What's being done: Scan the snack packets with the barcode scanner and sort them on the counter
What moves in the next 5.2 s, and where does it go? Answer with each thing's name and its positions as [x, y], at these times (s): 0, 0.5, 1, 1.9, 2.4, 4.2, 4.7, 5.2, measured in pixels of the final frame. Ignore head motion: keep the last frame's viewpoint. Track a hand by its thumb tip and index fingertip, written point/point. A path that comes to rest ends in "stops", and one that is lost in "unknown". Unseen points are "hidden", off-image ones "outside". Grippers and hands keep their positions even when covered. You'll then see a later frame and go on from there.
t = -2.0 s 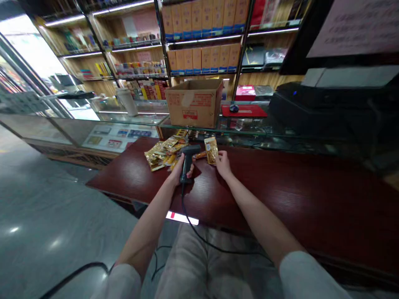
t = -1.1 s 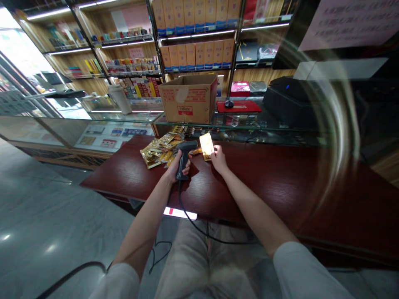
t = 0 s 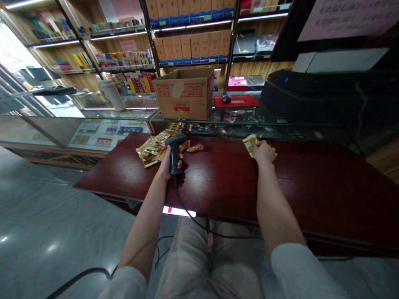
black barcode scanner: [175, 149] [171, 148] [177, 150] [184, 153] [185, 153] [160, 146] [159, 147] [167, 145]
gold foil snack packet: [251, 145] [271, 153] stops
small orange snack packet: [196, 148] [196, 148] [196, 150] [208, 144] [206, 145] [255, 149] stops
gold foil snack packet: hidden hidden hidden hidden hidden [178, 148] [178, 145] [198, 140]
left hand: [169, 143]/[179, 153] [164, 143]/[175, 150] [172, 144]/[182, 156] [180, 145]/[191, 156] [181, 146]/[191, 156] [154, 141]/[165, 155] [152, 141]/[164, 155] [162, 139]/[174, 151]
right hand: [257, 147]/[257, 145] [246, 146]/[253, 142] [196, 153]/[197, 148] [205, 147]/[206, 145] [203, 149]/[203, 145] [179, 146]/[183, 140] [172, 144]/[183, 140] [199, 139]/[202, 137]

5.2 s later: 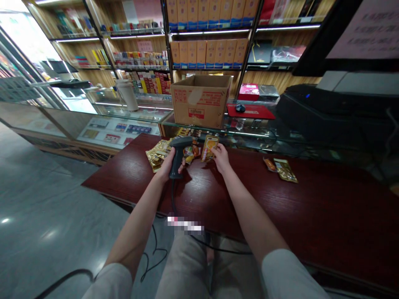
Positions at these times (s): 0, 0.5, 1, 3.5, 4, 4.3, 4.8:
black barcode scanner: [179, 151] [196, 153] [196, 155] [181, 141] [196, 146] [197, 147] [178, 144]
gold foil snack packet: [209, 149] [220, 150] [215, 152] [259, 166] stops
gold foil snack packet: hidden hidden hidden [198, 151] [218, 144] [217, 144] [251, 160]
left hand: [174, 145]/[185, 158] [194, 146]/[204, 155] [196, 150]/[200, 160] [185, 139]/[186, 143] [199, 143]/[200, 152] [201, 146]/[201, 153] [179, 135]/[184, 144]
right hand: [210, 148]/[214, 145] [225, 142]/[219, 145] [217, 147]/[212, 145] [203, 149]/[209, 141] [222, 145]/[223, 143] [220, 147]/[218, 144] [254, 161]/[244, 155]

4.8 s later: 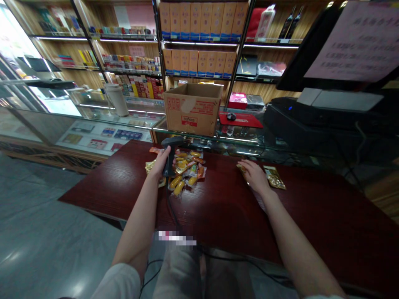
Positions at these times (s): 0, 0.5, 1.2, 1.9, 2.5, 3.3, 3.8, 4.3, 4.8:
black barcode scanner: [171, 153] [169, 153] [174, 154] [185, 159] [171, 154] [178, 156] [183, 157] [173, 153] [172, 153]
small yellow snack packet: [196, 155] [196, 155] [206, 154] [208, 154] [241, 164] stops
small orange snack packet: hidden hidden hidden hidden [200, 161] [206, 157] [203, 155] [235, 163] [235, 168]
left hand: [172, 144]/[177, 152] [170, 146]/[178, 153] [176, 148]/[182, 155] [188, 156]/[187, 166] [171, 145]/[179, 154] [178, 149]/[185, 159] [184, 152]/[187, 162] [170, 146]/[179, 153] [170, 146]/[177, 153]
right hand: [245, 169]/[236, 163] [201, 158]/[200, 149] [207, 155]/[205, 154] [206, 153]/[208, 151] [239, 166]/[241, 161] [207, 154]/[208, 154] [205, 158]/[204, 155] [239, 163]/[236, 162] [200, 177]/[200, 165]

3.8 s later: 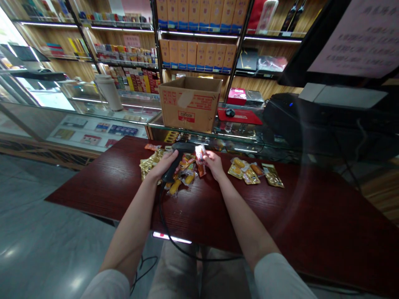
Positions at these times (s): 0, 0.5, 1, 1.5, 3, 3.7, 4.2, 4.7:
black barcode scanner: [179, 154] [168, 150] [168, 151] [181, 156] hidden [173, 153] [178, 155] [185, 160]
small orange snack packet: [200, 153] [234, 161] [233, 166] stops
small orange snack packet: [201, 169] [201, 169] [200, 171] [211, 161] [242, 166] stops
gold foil snack packet: hidden hidden hidden hidden [184, 161] [208, 161] [208, 154] [210, 153]
left hand: [180, 150]/[184, 160] [166, 143]/[175, 150] [166, 143]/[174, 150] [184, 151]/[190, 161] unknown
right hand: [202, 156]/[201, 153] [237, 161]/[234, 160] [197, 175]/[197, 163] [211, 162]/[215, 160] [180, 166]/[184, 158] [202, 156]/[199, 154] [207, 149]/[203, 149] [214, 146]/[202, 145]

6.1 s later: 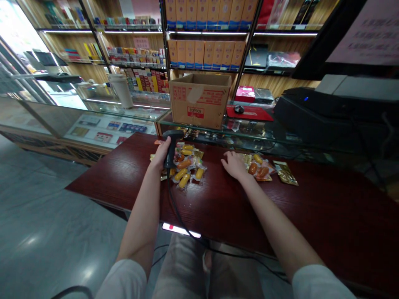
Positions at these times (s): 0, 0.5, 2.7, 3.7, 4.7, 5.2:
black barcode scanner: [171, 145] [176, 147] [176, 146] [170, 148] [177, 145] [193, 151]
small yellow snack packet: [197, 153] [204, 157] [245, 148] [245, 163] [245, 163] hidden
gold foil snack packet: hidden hidden hidden [197, 156] [215, 145] [225, 146]
left hand: [171, 134]/[178, 141] [176, 138]/[183, 146] [179, 139]/[183, 147] [176, 140]/[175, 146] [181, 140]/[183, 147] [197, 145]/[200, 154]
right hand: [220, 160]/[222, 157] [207, 160]/[207, 159] [240, 151]/[240, 147] [193, 159]/[201, 153] [216, 140]/[217, 141] [232, 143]/[232, 142]

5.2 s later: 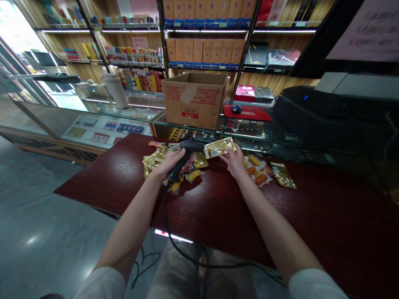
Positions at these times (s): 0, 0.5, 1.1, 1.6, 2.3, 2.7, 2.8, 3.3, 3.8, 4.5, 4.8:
black barcode scanner: [186, 154] [184, 153] [170, 148] [178, 151] [181, 151] [158, 146] [158, 147] [162, 146] [180, 152] [172, 149] [164, 145]
gold foil snack packet: [219, 148] [231, 143] [255, 160] [255, 160] [255, 160] hidden hidden hidden hidden hidden hidden
gold foil snack packet: [199, 159] [199, 159] [199, 159] [206, 156] [231, 144] [248, 159] [253, 159] [253, 159] [253, 159] hidden hidden
small yellow snack packet: hidden hidden [185, 148] [185, 148] [185, 148] [185, 148] [185, 148] [196, 145] [205, 149] [243, 153] hidden
left hand: [190, 147]/[193, 156] [186, 145]/[191, 158] [172, 139]/[178, 147] [182, 144]/[185, 153] [182, 144]/[187, 154] [159, 137]/[165, 144] [161, 138]/[166, 146] [164, 138]/[171, 146] [182, 145]/[188, 154] [174, 139]/[180, 149] [166, 137]/[171, 144]
right hand: [227, 145]/[228, 143] [236, 145]/[233, 138] [210, 156]/[216, 150] [207, 160]/[210, 159] [238, 154]/[236, 150] [240, 158]/[241, 156] [213, 154]/[213, 148] [196, 143]/[197, 147] [208, 143]/[201, 152] [241, 155]/[245, 153] [236, 153]/[241, 145]

